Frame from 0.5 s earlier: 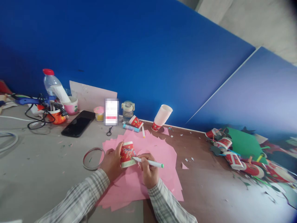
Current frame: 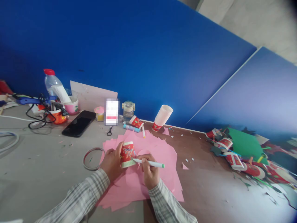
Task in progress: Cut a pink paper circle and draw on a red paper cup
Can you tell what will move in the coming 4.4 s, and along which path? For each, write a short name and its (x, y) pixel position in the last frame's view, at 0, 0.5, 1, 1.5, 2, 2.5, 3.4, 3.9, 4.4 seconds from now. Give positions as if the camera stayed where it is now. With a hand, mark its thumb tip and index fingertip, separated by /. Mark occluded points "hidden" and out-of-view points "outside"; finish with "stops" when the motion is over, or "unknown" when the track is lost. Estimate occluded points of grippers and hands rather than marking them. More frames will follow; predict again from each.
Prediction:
white marker with green end: (149, 162) (149, 162) (150, 162) (150, 162) (150, 162) (154, 160) (143, 162) (151, 165) (147, 168)

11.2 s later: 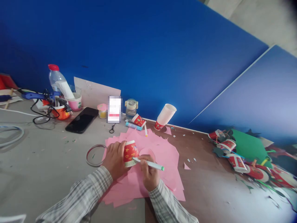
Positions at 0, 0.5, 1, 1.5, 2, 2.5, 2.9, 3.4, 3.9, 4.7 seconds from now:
white marker with green end: (149, 164) (149, 163) (152, 162) (154, 164) (156, 166) (145, 163) (154, 164) (154, 163) (156, 162) (160, 143)
right hand: (142, 160)/(138, 159) (143, 159)/(138, 159) (146, 158)/(141, 158) (148, 161)/(143, 158) (148, 160)/(145, 154) (141, 161)/(137, 154) (150, 160)/(142, 155) (149, 158)/(142, 159) (150, 156)/(149, 147) (159, 149)/(155, 139)

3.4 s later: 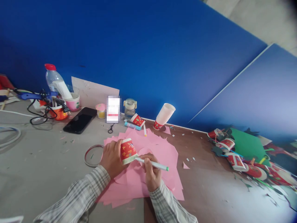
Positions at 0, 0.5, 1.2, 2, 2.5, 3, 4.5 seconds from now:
white marker with green end: (153, 164) hidden (165, 149) (152, 124) (145, 126) hidden (130, 154)
left hand: (132, 159)/(123, 140) (132, 160)/(124, 140) (129, 161)/(124, 140) (129, 162)/(125, 141) (131, 170)/(121, 136) (119, 145)/(122, 136) (120, 156)/(126, 155)
right hand: (147, 158)/(141, 159) (149, 157)/(148, 147) (158, 149)/(153, 138) (147, 130)/(147, 127) (148, 137)/(151, 124) (143, 152)/(140, 142) (136, 167)/(130, 155)

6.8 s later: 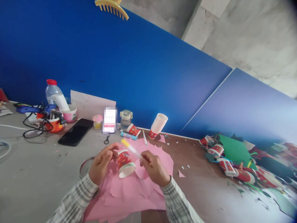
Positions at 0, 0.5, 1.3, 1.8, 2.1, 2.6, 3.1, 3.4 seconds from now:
red paper cup with white rim: (125, 163) (125, 163) (125, 163) (125, 163) (125, 163) (117, 163) (124, 160) (125, 159)
white marker with yellow end: (133, 150) (126, 164) (119, 171) (130, 157) (136, 149) (146, 155) (143, 169) (143, 169)
yellow marker cap: (125, 143) (119, 160) (117, 162) (66, 147) hidden hidden hidden hidden
left hand: (111, 152)/(116, 144) (116, 158)/(119, 158) (116, 155)/(118, 162) (80, 136)/(80, 147) (105, 150)/(106, 148) (122, 177)/(116, 152) (126, 174)/(122, 150) (130, 171)/(125, 148)
right hand: (142, 157)/(140, 159) (129, 172)/(125, 174) (124, 181)/(118, 191) unknown

